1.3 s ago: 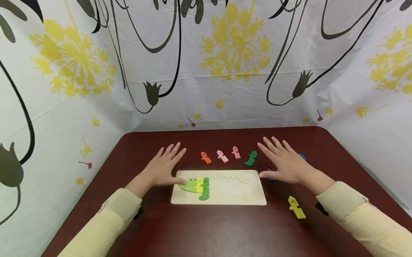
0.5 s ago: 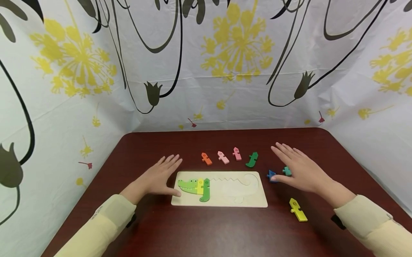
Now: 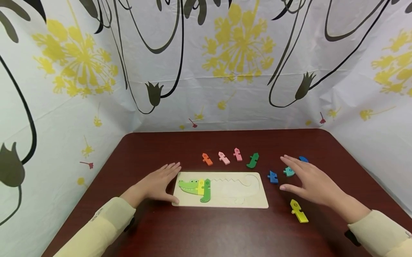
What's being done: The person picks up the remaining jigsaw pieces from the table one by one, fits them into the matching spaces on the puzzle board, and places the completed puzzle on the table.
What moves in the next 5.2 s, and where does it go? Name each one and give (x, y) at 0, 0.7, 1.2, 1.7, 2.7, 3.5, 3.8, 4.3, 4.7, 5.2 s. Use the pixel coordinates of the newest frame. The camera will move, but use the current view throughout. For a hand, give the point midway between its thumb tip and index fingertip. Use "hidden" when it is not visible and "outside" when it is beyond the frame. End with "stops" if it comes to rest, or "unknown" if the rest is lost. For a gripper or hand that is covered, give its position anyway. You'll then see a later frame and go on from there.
yellow puzzle piece: (299, 211) (299, 211) (299, 211) (299, 211) (299, 211) (298, 211) (299, 210) (298, 202) (291, 194) (274, 187)
right hand: (285, 173) (296, 187) (299, 193) (303, 205) (302, 219) (303, 220) (303, 218) (303, 210) (296, 203) (279, 194)

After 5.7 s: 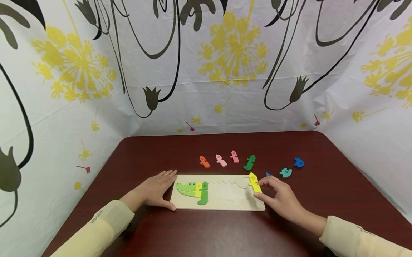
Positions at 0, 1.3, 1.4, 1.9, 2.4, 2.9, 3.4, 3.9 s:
yellow puzzle piece: (255, 183) (223, 182) (222, 182) (218, 182) (213, 185) stops
right hand: (261, 191) (227, 190) (226, 190) (222, 190) (218, 192) stops

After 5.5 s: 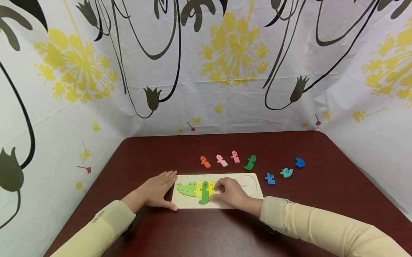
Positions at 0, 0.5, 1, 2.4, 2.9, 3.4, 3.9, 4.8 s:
right hand: (216, 194) (216, 185) (215, 175) (209, 167) stops

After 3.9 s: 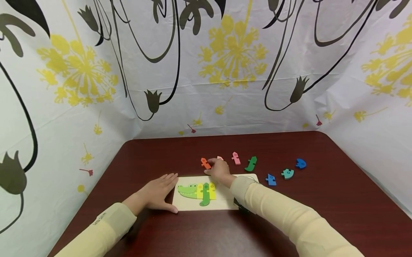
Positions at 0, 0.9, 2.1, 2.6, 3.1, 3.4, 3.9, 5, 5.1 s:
orange puzzle piece: (205, 163) (206, 165) (206, 163) (210, 163) (214, 167) (218, 169) (220, 174) (220, 187) (220, 187)
right hand: (210, 166) (209, 168) (210, 168) (214, 168) (218, 173) (222, 175) (225, 181) (224, 194) (224, 194)

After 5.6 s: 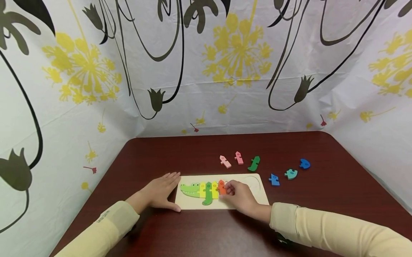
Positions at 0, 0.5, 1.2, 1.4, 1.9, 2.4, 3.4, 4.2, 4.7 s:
right hand: (226, 194) (225, 195) (225, 197) (225, 197) (225, 197) (225, 197) (226, 196) (228, 188) (228, 178)

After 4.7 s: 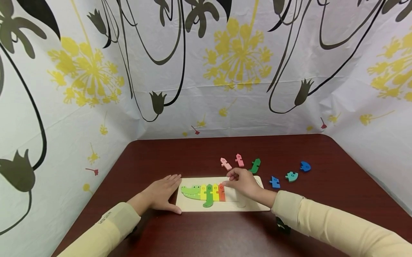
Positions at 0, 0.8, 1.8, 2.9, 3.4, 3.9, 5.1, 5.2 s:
right hand: (229, 180) (232, 166) stops

